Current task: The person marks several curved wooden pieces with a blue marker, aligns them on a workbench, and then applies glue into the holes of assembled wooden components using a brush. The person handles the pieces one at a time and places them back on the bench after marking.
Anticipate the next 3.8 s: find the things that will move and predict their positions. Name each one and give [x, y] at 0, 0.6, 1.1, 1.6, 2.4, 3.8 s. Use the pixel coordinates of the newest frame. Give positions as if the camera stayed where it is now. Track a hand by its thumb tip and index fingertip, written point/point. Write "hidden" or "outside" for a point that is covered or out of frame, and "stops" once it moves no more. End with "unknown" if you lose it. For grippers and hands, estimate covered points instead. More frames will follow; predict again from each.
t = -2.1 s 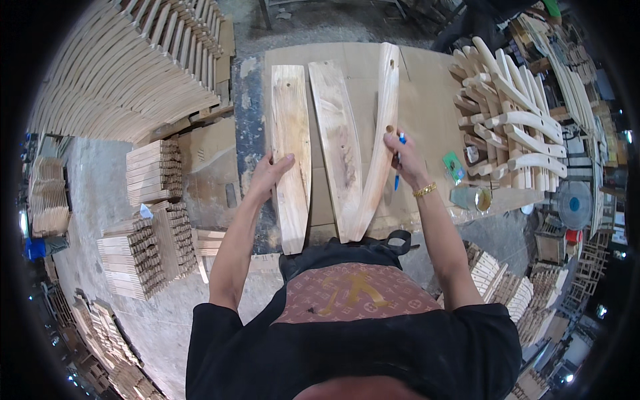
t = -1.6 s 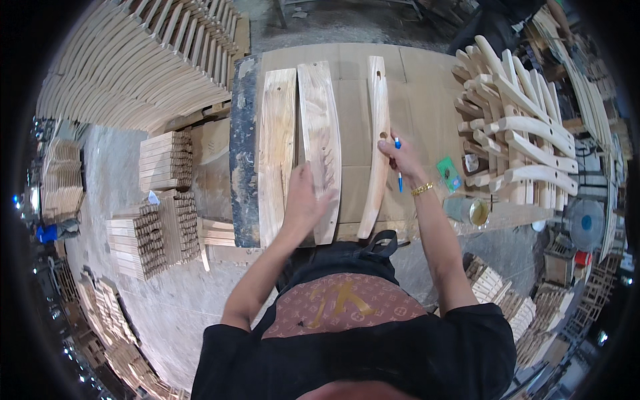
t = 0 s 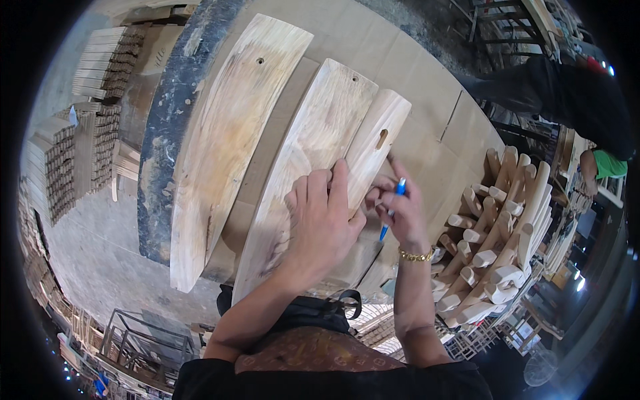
wide pale wooden plank with dark knot: [302, 168] [301, 172] [280, 195] [279, 203] stops
narrow curved wooden piece with slot: [348, 190] [357, 183] [342, 211] stops
blue and white marker pen: [393, 208] [393, 187] [389, 254] [367, 255] [314, 314] [303, 325]
left hand: [351, 213]/[342, 162] [338, 230]/[337, 199] [251, 287]/[234, 261] [204, 295]/[206, 283] [269, 328]/[278, 318] [296, 333]/[301, 323]
right hand: [382, 198]/[384, 151] [388, 151]/[388, 137] [416, 240]/[408, 225] [365, 260]/[358, 249] [314, 320]/[313, 311] [299, 326]/[303, 315]

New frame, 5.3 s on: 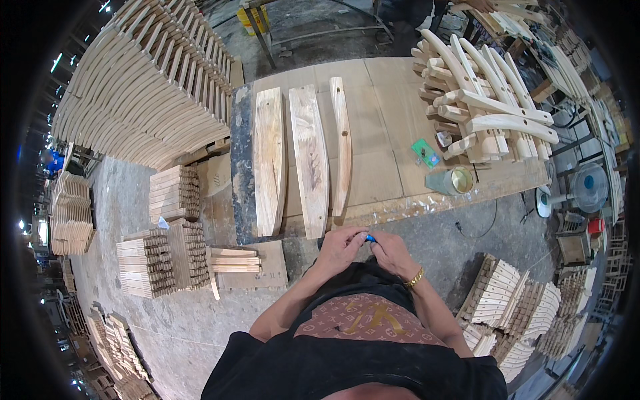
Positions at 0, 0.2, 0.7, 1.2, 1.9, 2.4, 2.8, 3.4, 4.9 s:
wide pale wooden plank with dark knot: [311, 160] [311, 160] [311, 160] [311, 160] [311, 160] [311, 160] [309, 158] [308, 155] [303, 140]
narrow curved wooden piece with slot: [344, 143] [344, 143] [344, 143] [344, 143] [344, 143] [344, 143] [344, 143] [344, 143] [327, 148]
blue and white marker pen: [369, 238] [368, 243] [370, 240] [370, 247] [369, 244] [372, 249] [376, 240] [355, 129] [353, 145]
left hand: [363, 235]/[365, 231] [362, 236]/[363, 231] [364, 237]/[365, 231] [363, 236]/[365, 232] [366, 236]/[366, 231] [368, 245]/[369, 235] [324, 204]/[308, 184] [318, 212]/[298, 184] [325, 213]/[293, 195]
right hand: [372, 244]/[370, 239] [365, 248]/[369, 245] [370, 246]/[370, 239] [362, 251]/[369, 250] [370, 249]/[371, 246] [366, 253]/[367, 245] [370, 242]/[371, 234] [345, 133]/[358, 134] [336, 147]/[336, 141]

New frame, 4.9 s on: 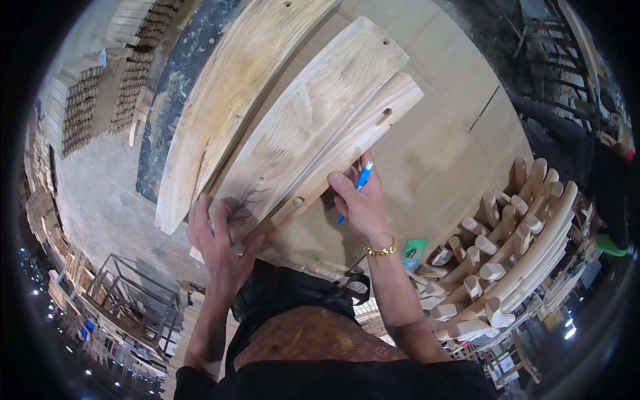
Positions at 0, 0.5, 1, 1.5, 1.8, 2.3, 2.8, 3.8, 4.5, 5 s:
wide pale wooden plank with dark knot: [290, 135] [291, 126] [290, 155] stops
narrow curved wooden piece with slot: [315, 182] [325, 175] [332, 162] [330, 162] [332, 160] [332, 161] [334, 161] [332, 160] [317, 186] [267, 228]
blue and white marker pen: [358, 186] [349, 186] [349, 179] [346, 179] [347, 178] [347, 178] [349, 178] [347, 178] [353, 182] [364, 186]
left hand: [251, 236]/[221, 201] [289, 230]/[284, 185] [291, 208]/[302, 172] [287, 212]/[301, 173] [288, 213]/[302, 173] [289, 214]/[303, 173] [291, 211]/[302, 173] [290, 212]/[301, 172] [266, 201]/[265, 164] [249, 263]/[260, 254]
right hand: [333, 173]/[347, 142] [322, 182]/[340, 144] [320, 175]/[341, 137] [319, 178]/[336, 142] [320, 177]/[346, 136] [319, 176]/[345, 136] [322, 175]/[348, 134] [320, 175]/[348, 134] [326, 169]/[349, 136] [351, 160]/[359, 138]

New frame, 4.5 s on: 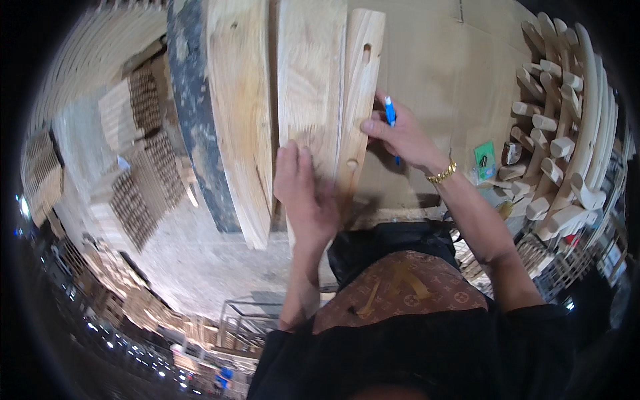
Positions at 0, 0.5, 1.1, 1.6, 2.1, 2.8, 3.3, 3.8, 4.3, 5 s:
narrow curved wooden piece with slot: [354, 140] [358, 159] [355, 164] [357, 164] [358, 163] [356, 168] [358, 167] [361, 159] [364, 139] [354, 135]
blue and white marker pen: [392, 122] [403, 121] [407, 115] [407, 117] [407, 120] [405, 121] [408, 117] [408, 118] [403, 122] [397, 119]
left hand: [328, 177]/[308, 148] [342, 239]/[350, 227] [319, 245]/[320, 234] [320, 252]/[317, 239] [321, 255]/[317, 243] [323, 254]/[319, 241] [323, 252]/[319, 239] [323, 254]/[316, 240] [320, 257]/[312, 243] [324, 239]/[294, 229]
right hand: [361, 124]/[366, 86] [377, 105]/[374, 83] [380, 91]/[374, 75] [382, 97]/[374, 78] [381, 100]/[376, 81] [381, 101]/[375, 81] [383, 97]/[376, 74] [382, 103]/[382, 74] [371, 116]/[373, 85] [363, 120]/[370, 75]

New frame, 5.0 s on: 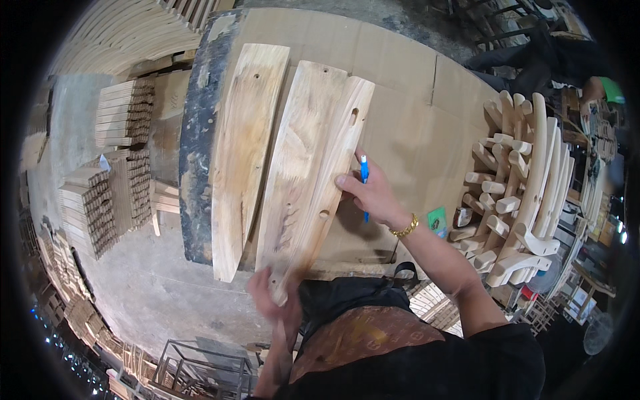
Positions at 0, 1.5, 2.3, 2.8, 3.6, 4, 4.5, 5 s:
blue and white marker pen: [365, 182] [340, 123] [358, 97] [329, 127] [314, 120] [332, 87] [335, 68] [325, 118]
left hand: [289, 281]/[263, 267] [340, 209]/[324, 172] stops
right hand: [338, 180]/[349, 143] [328, 133]/[338, 124] [358, 61]/[336, 79] [312, 130]/[331, 131] [300, 122]/[315, 119] [317, 88]/[330, 88] [318, 67]/[338, 69] [306, 111]/[329, 117]

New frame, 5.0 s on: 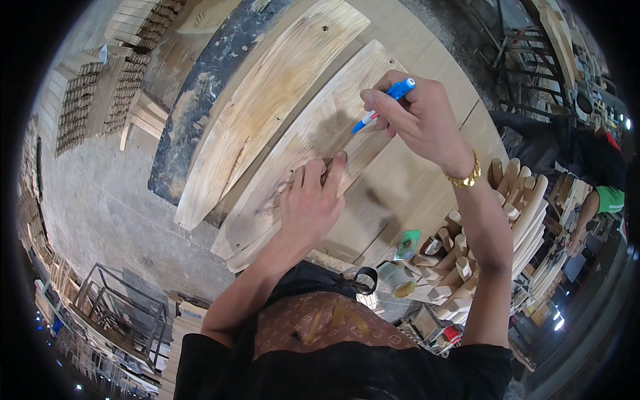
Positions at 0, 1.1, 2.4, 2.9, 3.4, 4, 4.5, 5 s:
wide pale wooden plank with dark knot: [305, 143] [305, 143] [305, 143] [301, 142] [303, 144] [306, 146] [299, 157] [299, 157]
narrow curved wooden piece with slot: [332, 178] [332, 178] [369, 178] [355, 195] stops
blue and white marker pen: [383, 105] [354, 110] [425, 199] [374, 191] [351, 157] [425, 97] [374, 220] [341, 250]
left hand: [334, 196]/[341, 155] [336, 198]/[340, 155] [363, 208]/[368, 172] [275, 218]/[274, 199] [249, 222]/[253, 202] [245, 224]/[250, 203] [227, 185]/[224, 161] [236, 205]/[249, 189]
right hand: [371, 89]/[383, 106] [342, 96]/[360, 113] [433, 171]/[425, 170] [367, 169]/[361, 172] [344, 140]/[339, 150] [413, 87]/[403, 95] [391, 199]/[387, 196] [361, 241]/[360, 229]

